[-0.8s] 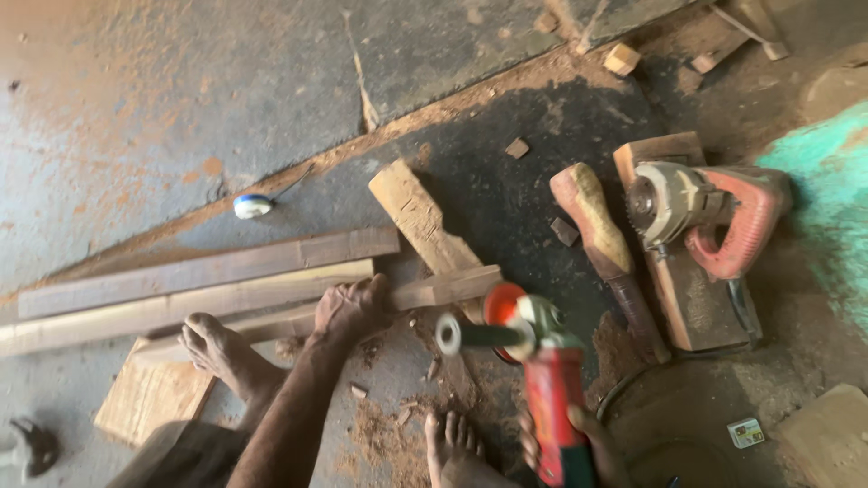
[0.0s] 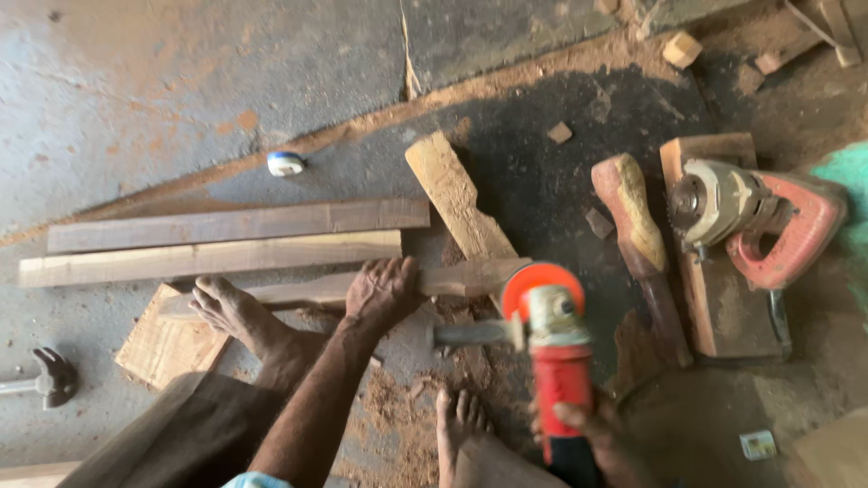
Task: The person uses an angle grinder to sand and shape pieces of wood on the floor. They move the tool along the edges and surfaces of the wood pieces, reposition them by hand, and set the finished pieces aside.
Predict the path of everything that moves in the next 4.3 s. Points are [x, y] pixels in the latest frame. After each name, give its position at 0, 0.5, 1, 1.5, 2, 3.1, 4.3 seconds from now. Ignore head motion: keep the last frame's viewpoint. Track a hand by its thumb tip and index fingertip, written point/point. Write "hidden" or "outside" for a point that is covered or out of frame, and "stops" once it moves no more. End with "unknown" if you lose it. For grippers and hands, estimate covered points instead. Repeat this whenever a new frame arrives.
red angle grinder with orange disc: [559, 355] [547, 344] [554, 356] [603, 358] [592, 355] [560, 337] [569, 348]
shaped dark wooden leg piece: [343, 290] [339, 287] [334, 293] [340, 289] [333, 283] [334, 274] [341, 285]
left hand: [422, 283]/[408, 268] [419, 278]/[409, 269] [432, 308]/[419, 308] [430, 304]/[417, 305] [421, 298]/[402, 282] [422, 281]/[406, 246] [418, 285]/[410, 274]
right hand: [560, 411]/[546, 386] [551, 401]/[532, 375] [562, 417]/[540, 390] [600, 415]/[578, 390] [593, 411]/[566, 384] [575, 379]/[532, 363] [570, 410]/[551, 385]

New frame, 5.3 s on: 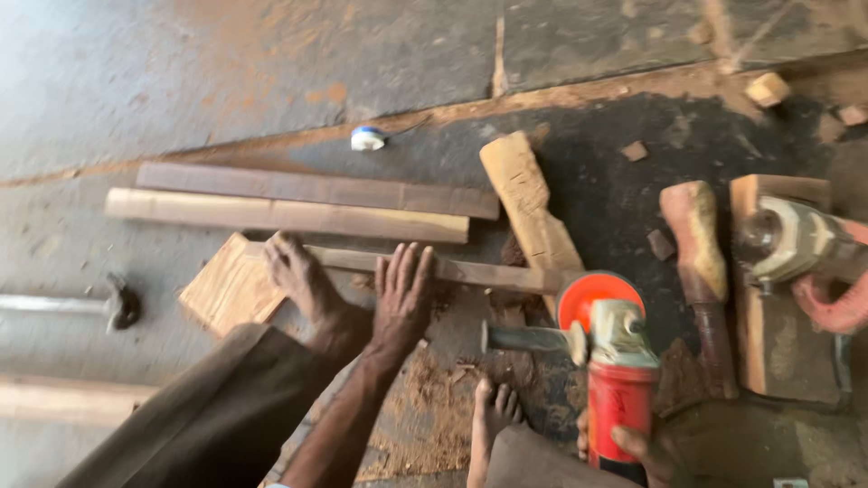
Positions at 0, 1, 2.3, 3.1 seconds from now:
red angle grinder with orange disc: [620, 373] [506, 330] [510, 330] [504, 327]
shaped dark wooden leg piece: [407, 267] [428, 278] stops
left hand: [416, 289]/[428, 251] [435, 325]/[425, 326] [437, 329]/[427, 327] [430, 332]/[418, 325]
right hand: [616, 436]/[597, 399] [508, 374]/[503, 365] [513, 374]/[510, 362] [505, 371]/[506, 355]

